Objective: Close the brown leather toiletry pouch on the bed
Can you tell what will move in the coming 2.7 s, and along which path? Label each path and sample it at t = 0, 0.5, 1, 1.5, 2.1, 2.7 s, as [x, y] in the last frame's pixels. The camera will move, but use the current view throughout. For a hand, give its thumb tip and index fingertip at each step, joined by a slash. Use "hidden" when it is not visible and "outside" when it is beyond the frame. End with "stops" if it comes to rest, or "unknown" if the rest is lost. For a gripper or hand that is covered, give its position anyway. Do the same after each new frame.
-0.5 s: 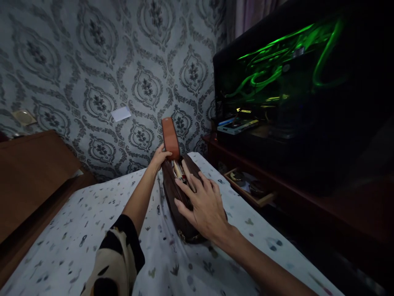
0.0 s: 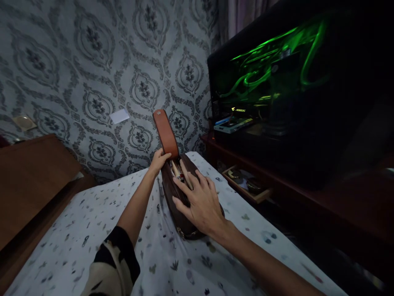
left hand: [173, 153]/[173, 149] [173, 155]/[176, 152] [175, 164]/[181, 156] [181, 176]/[184, 165] [179, 178]/[183, 166] [191, 196]/[182, 172]
right hand: [175, 195]/[174, 179] [175, 196]/[174, 178] [174, 196]/[181, 174] [177, 200]/[188, 174] [215, 193]/[202, 188] [203, 200]/[197, 181]

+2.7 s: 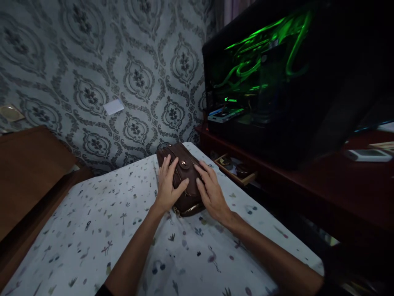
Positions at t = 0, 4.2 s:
left hand: [187, 178]/[178, 158] [178, 137]/[174, 140]
right hand: [197, 180]/[192, 165] [172, 188]/[179, 165]

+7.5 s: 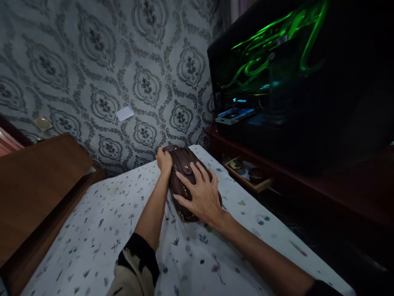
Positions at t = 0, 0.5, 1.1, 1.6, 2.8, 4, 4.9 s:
left hand: [165, 151]/[168, 150] [164, 149]/[167, 149] [176, 146]/[176, 145] [181, 143]/[179, 145] [186, 158]/[185, 152] [168, 150]/[167, 152] [182, 148]/[180, 148]
right hand: [175, 192]/[176, 173] [177, 190]/[176, 176] [176, 192]/[176, 175] [176, 193]/[178, 174] [200, 177]/[198, 163] [181, 188]/[181, 174] [182, 189]/[181, 175]

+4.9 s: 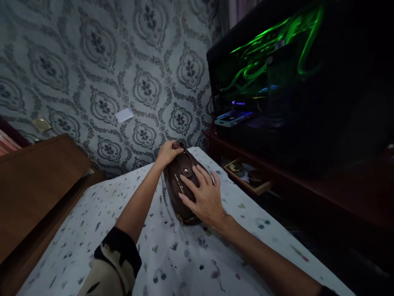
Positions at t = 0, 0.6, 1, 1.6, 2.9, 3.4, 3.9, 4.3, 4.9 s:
left hand: [181, 150]/[180, 150] [184, 148]/[181, 151] [183, 150]/[181, 151] [172, 152]/[177, 155] [168, 158]/[169, 163] [184, 151]/[181, 151] [185, 150]/[181, 151] [186, 155]/[184, 154] [172, 162]/[167, 167]

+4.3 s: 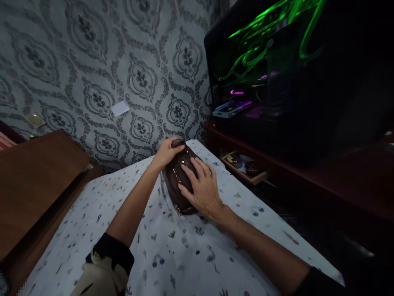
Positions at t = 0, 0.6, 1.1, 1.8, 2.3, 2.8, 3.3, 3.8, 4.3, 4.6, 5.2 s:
left hand: [183, 148]/[180, 147] [168, 155]/[164, 160] [182, 151]/[182, 147] [186, 146]/[183, 151] [172, 153]/[169, 157] [171, 157]/[169, 162] [184, 153]/[182, 153] [191, 153]/[186, 159] [177, 164]/[176, 163] [171, 166]/[171, 166] [175, 171]/[172, 176]
right hand: [180, 183]/[181, 166] [180, 183]/[177, 170] [193, 175]/[194, 160] [190, 177]/[191, 164] [181, 185]/[182, 168] [181, 184]/[182, 171] [198, 181]/[203, 163] [198, 181]/[203, 163] [186, 189]/[204, 162] stops

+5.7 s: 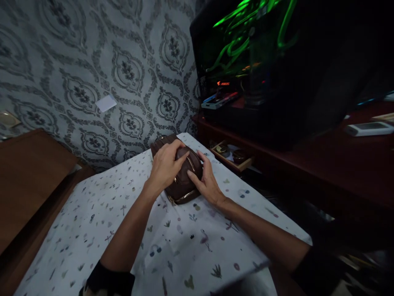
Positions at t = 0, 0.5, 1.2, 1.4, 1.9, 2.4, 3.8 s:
left hand: [186, 152]/[186, 152] [189, 156]/[189, 161] [168, 171]/[174, 170] [176, 183]/[182, 181] [181, 189]/[183, 183] [182, 191]/[185, 185] [188, 205]/[191, 200]
right hand: [189, 172]/[197, 151] [188, 172]/[196, 150] [180, 181]/[195, 149] [180, 180]/[195, 149] [192, 171]/[184, 168] [198, 190]/[196, 191] [205, 204]/[204, 206]

